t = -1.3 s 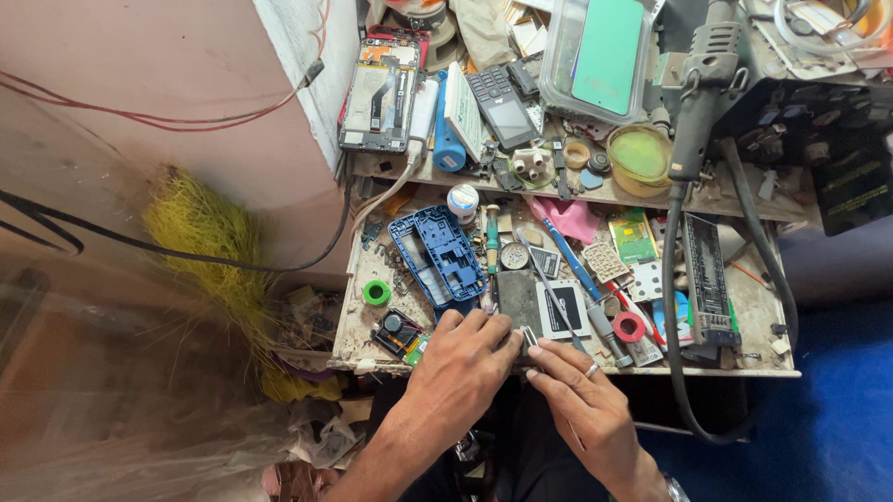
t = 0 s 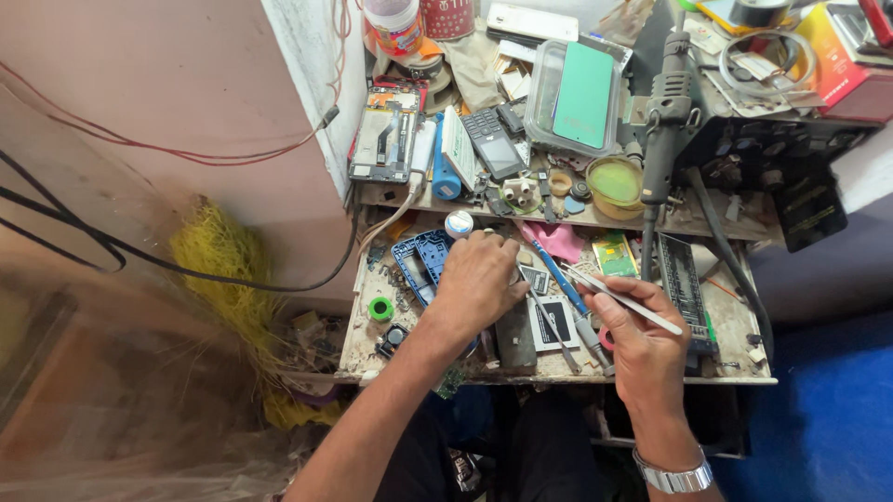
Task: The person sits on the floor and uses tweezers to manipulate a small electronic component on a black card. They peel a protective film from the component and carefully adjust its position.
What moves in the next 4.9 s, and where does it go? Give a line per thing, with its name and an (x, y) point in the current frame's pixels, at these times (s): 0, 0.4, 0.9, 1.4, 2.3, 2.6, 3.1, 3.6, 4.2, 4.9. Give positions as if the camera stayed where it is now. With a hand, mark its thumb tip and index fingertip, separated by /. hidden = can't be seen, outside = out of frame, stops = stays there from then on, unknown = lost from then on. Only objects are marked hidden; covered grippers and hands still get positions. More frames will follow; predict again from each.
metal tweezers: (624, 300) (631, 300) (637, 304) (612, 317) (634, 298) (622, 305) (611, 314) (604, 336) (618, 336) (631, 337)
small round metal tin: hidden hidden (527, 275) (532, 299) (532, 302) (525, 294) (526, 298) (524, 299) (519, 295) (510, 306)
left hand: (528, 289)/(506, 261) (530, 285)/(510, 249) (536, 292)/(532, 219) (538, 321)/(546, 232) (541, 326)/(541, 240) (540, 319)/(534, 246) (543, 323)/(532, 246) (543, 324)/(530, 244) (534, 320)/(520, 236) (519, 325)/(517, 244)
right hand: (603, 298)/(609, 281) (607, 300)/(614, 283) (609, 305)/(615, 286) (584, 321)/(588, 302) (619, 298)/(616, 290) (608, 297)/(603, 295) (591, 310)/(593, 304) (580, 329)/(594, 320) (591, 329)/(605, 321) (604, 333)/(613, 320)

